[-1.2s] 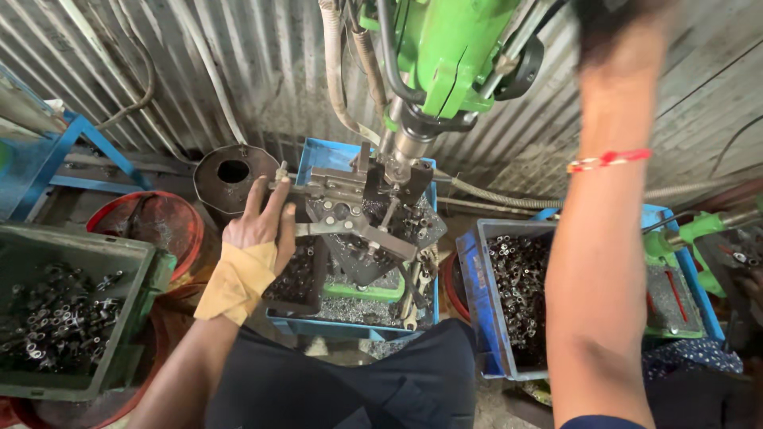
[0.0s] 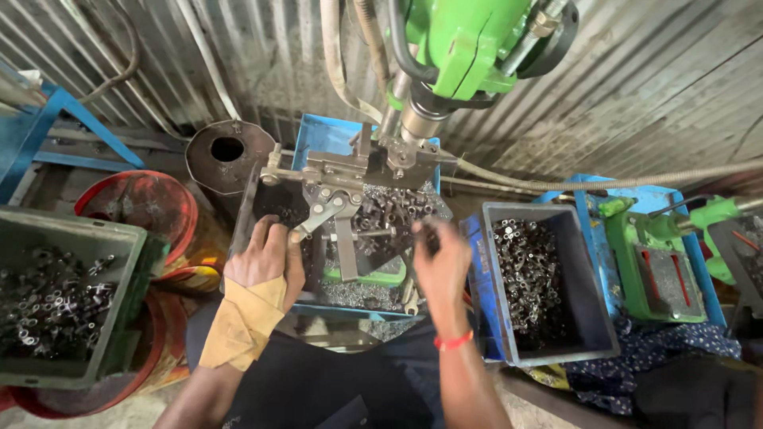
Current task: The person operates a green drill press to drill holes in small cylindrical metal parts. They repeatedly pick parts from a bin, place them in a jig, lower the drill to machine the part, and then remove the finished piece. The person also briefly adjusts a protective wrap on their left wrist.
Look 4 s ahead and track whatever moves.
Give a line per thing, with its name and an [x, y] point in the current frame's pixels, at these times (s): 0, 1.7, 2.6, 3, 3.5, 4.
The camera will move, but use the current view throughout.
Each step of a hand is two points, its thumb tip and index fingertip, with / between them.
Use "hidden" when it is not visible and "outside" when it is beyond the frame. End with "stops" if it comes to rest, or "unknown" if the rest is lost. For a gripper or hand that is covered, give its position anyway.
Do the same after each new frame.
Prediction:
steel jig clamp lever: [310, 224] [308, 198] [305, 198] [305, 199] [301, 209] [303, 224]
left hand: [293, 238]/[287, 232] [302, 164]/[287, 164] [296, 163]/[285, 160] [296, 163]/[284, 160] [285, 183]/[278, 162] [291, 241]/[278, 243]

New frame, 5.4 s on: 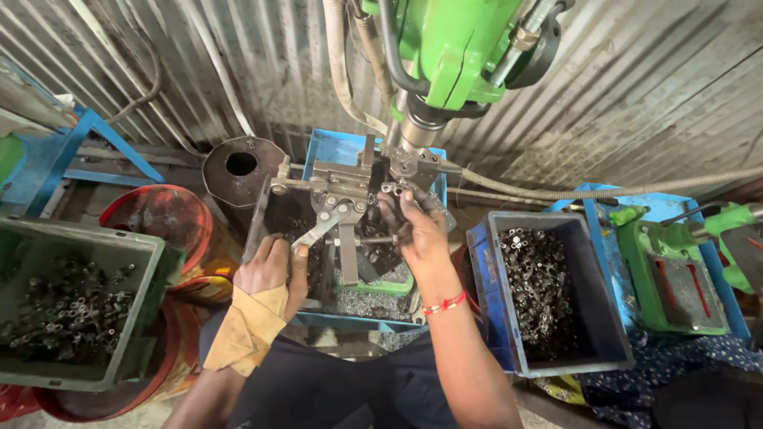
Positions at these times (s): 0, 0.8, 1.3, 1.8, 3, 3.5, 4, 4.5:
black drill press feed lever: hidden hidden [624, 50] [594, 84] [566, 125] hidden hidden hidden
steel jig clamp lever: [315, 232] [314, 207] [317, 206] [313, 208] [313, 210] [311, 234] stops
small cylindrical metal part: [398, 189] hidden hidden hidden hidden [422, 205] [405, 291] hidden
left hand: [301, 250]/[289, 250] [310, 173]/[295, 175] [310, 172]/[296, 172] [306, 175]/[295, 172] [303, 173]/[295, 169] [298, 255]/[288, 240] [304, 256]/[292, 245] [303, 256]/[291, 246]
right hand: [405, 198]/[405, 190] [592, 24]/[551, 12] outside/[758, 24] outside/[751, 142] [722, 241]/[634, 230] [439, 184]/[433, 186] [399, 291]/[400, 287] [417, 222]/[428, 210]

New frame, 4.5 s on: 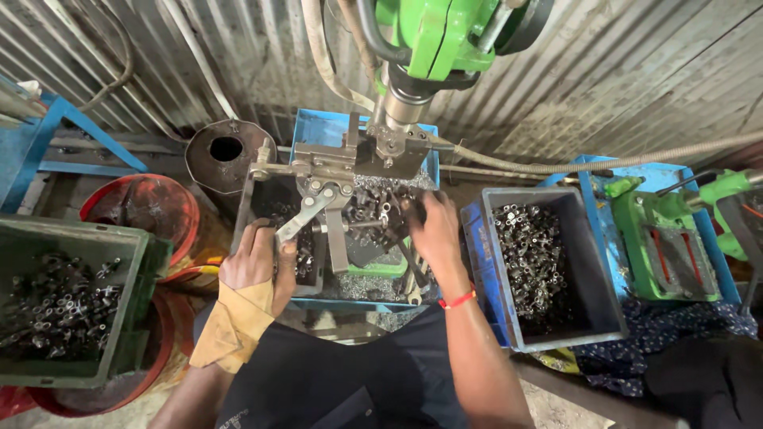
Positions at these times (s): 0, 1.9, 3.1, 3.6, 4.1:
black drill press feed lever: hidden outside [577, 57] [570, 66] hidden
steel jig clamp lever: [297, 222] [300, 193] [293, 196] [294, 196] [296, 205]
left hand: [290, 242]/[276, 232] [289, 154]/[275, 156] [279, 150]/[278, 146] [281, 151]/[277, 147] [274, 180]/[263, 156]
right hand: [408, 203]/[418, 190] outside outside/[661, 161] [757, 179]/[650, 178] [679, 112]/[654, 82]

